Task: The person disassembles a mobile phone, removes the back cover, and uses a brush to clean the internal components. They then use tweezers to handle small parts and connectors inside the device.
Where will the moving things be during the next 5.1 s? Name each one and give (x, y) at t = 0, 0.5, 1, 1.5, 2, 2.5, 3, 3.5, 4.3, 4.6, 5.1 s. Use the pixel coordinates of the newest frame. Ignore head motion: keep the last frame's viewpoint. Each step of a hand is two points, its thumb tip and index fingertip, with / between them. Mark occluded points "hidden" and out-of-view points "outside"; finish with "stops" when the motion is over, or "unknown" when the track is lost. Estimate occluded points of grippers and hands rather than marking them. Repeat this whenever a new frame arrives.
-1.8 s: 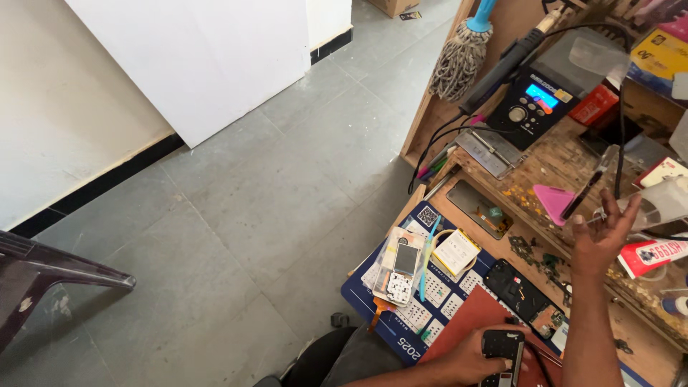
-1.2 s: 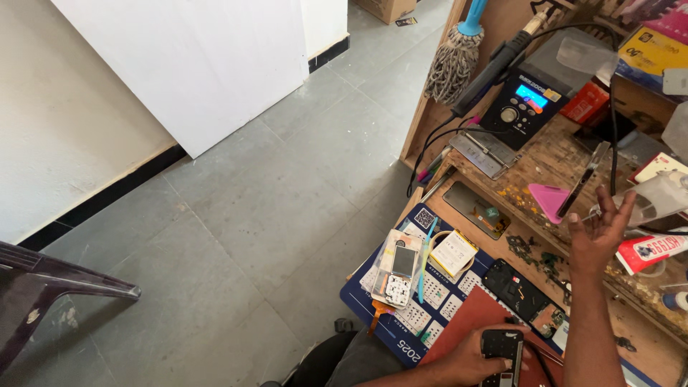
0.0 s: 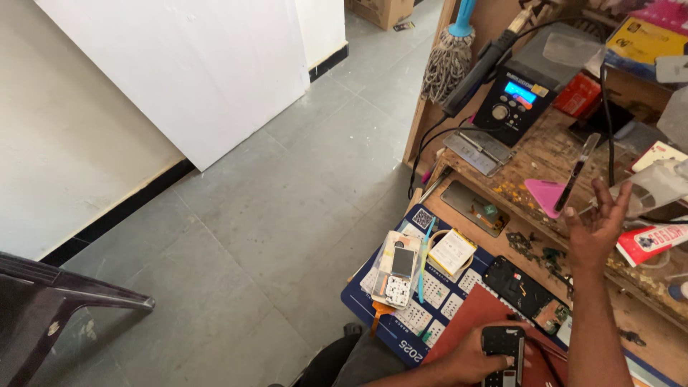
black phone chassis with silver plate: (502, 357) (502, 373) (502, 377) (501, 378) (496, 379) (495, 379) (499, 379) (494, 374) (495, 382) (496, 380) (493, 385)
black cleaning brush: (541, 339) (541, 339) (541, 339) (541, 339) (541, 339) (541, 339) (539, 338) (545, 344) (628, 370) (636, 374) (628, 384)
left hand: (527, 359)/(542, 318) (530, 358)/(541, 318) (521, 365)/(529, 329) (520, 366)/(525, 329) (513, 371)/(519, 332) (509, 374)/(513, 335) (513, 370)/(515, 330) (510, 364)/(510, 336) (503, 369)/(512, 344) (502, 370)/(511, 334) (500, 372)/(511, 346)
right hand: (558, 194)/(636, 169) (561, 198)/(639, 162) (553, 200)/(641, 163) (557, 200)/(647, 164) (600, 244)/(643, 217) (545, 376)/(557, 363) (540, 356)/(544, 350) (537, 376)/(531, 347) (516, 348)/(513, 339) (517, 354)/(512, 345) (512, 356)/(512, 345)

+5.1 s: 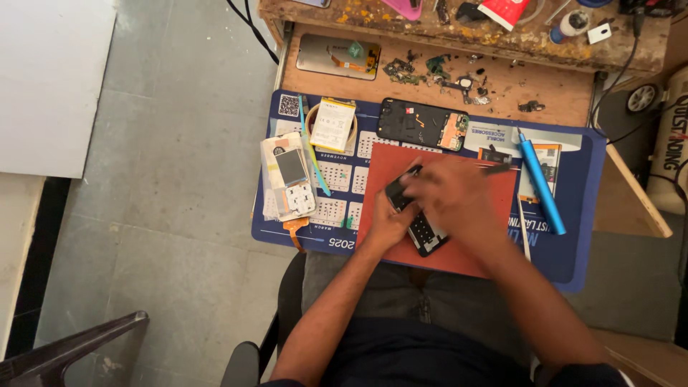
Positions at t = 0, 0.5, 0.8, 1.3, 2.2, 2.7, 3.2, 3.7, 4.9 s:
black phone chassis with silver plate: (418, 216) (418, 218) (419, 214) (417, 216) (418, 216) (417, 215) (407, 210) (409, 203) (411, 204)
black cleaning brush: (490, 171) (488, 169) (512, 168) (520, 186) (519, 196) stops
small metal blade: (473, 204) (473, 204) (473, 204) (473, 203) (471, 210) (474, 195) (424, 204) hidden hidden
right hand: (417, 187)/(412, 179) (424, 184)/(415, 183) (498, 172)/(507, 160) (478, 210)/(487, 199) (472, 211)/(476, 207) (472, 196)/(469, 185) (413, 202)/(403, 188) (400, 210)/(400, 202) (392, 212)/(397, 204)

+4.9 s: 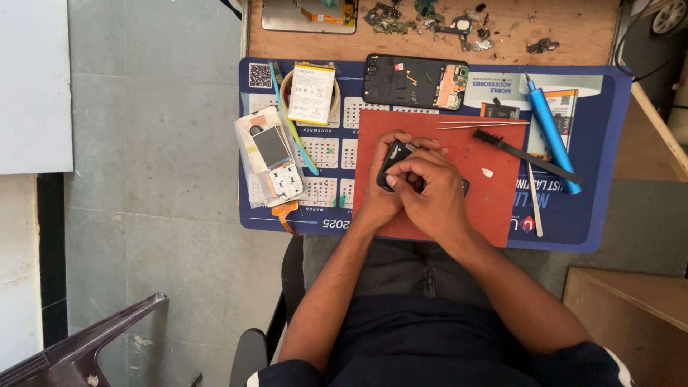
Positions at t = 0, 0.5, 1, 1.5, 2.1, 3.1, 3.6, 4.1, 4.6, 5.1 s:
black phone chassis with silver plate: (409, 172) (410, 173) (407, 172) (403, 169) (404, 170) (401, 171) (417, 181) (419, 182) (484, 159) (448, 175)
left hand: (424, 177)/(411, 141) (422, 177)/(410, 143) (421, 175)/(411, 139) (423, 172)/(413, 138) (420, 175)/(415, 139) (425, 180)/(414, 140) (421, 181)/(417, 136) (420, 180)/(413, 131) (387, 157)/(382, 125) (353, 171)/(345, 151)
right hand: (389, 182)/(393, 173) (388, 186)/(389, 180) (389, 181)/(396, 174) (390, 179)/(397, 173) (392, 181)/(397, 174) (388, 182)/(392, 176) (429, 164)/(431, 155) (448, 182)/(450, 169) (486, 174)/(498, 167) (469, 192)/(472, 184)

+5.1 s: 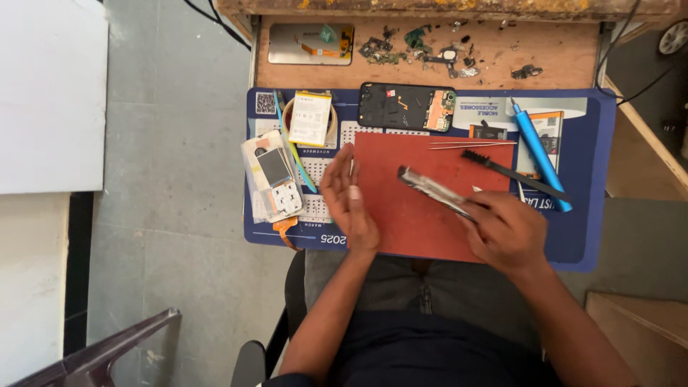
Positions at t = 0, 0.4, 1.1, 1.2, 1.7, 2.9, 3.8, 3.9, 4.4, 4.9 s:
black phone chassis with silver plate: (441, 195) (443, 204) (419, 200) (418, 200) (420, 207) (419, 208) (422, 200) stops
left hand: (350, 191)/(343, 172) (338, 211)/(300, 196) (457, 260)/(464, 231) (457, 257)/(458, 223) (465, 260)/(456, 224) (464, 260)/(454, 224) (462, 258)/(453, 232) stops
right hand: (462, 211)/(463, 203) (455, 217)/(455, 207) (467, 196)/(465, 189) (450, 199)/(446, 192) (401, 199)/(396, 194) (399, 201)/(395, 196) (392, 202)/(393, 198) (393, 200)/(393, 195) (392, 202)/(394, 197) (391, 208)/(391, 202)

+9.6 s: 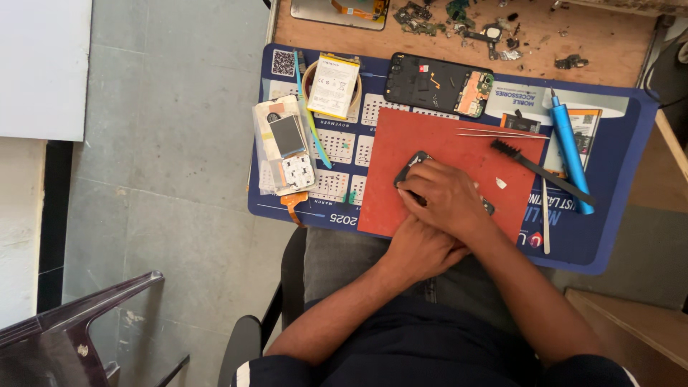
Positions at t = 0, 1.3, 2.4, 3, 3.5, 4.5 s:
right hand: (404, 193)/(405, 188) (403, 186)/(404, 181) (402, 186)/(403, 181) (407, 181)/(411, 179) (406, 182)/(410, 177) (410, 178)/(413, 172)

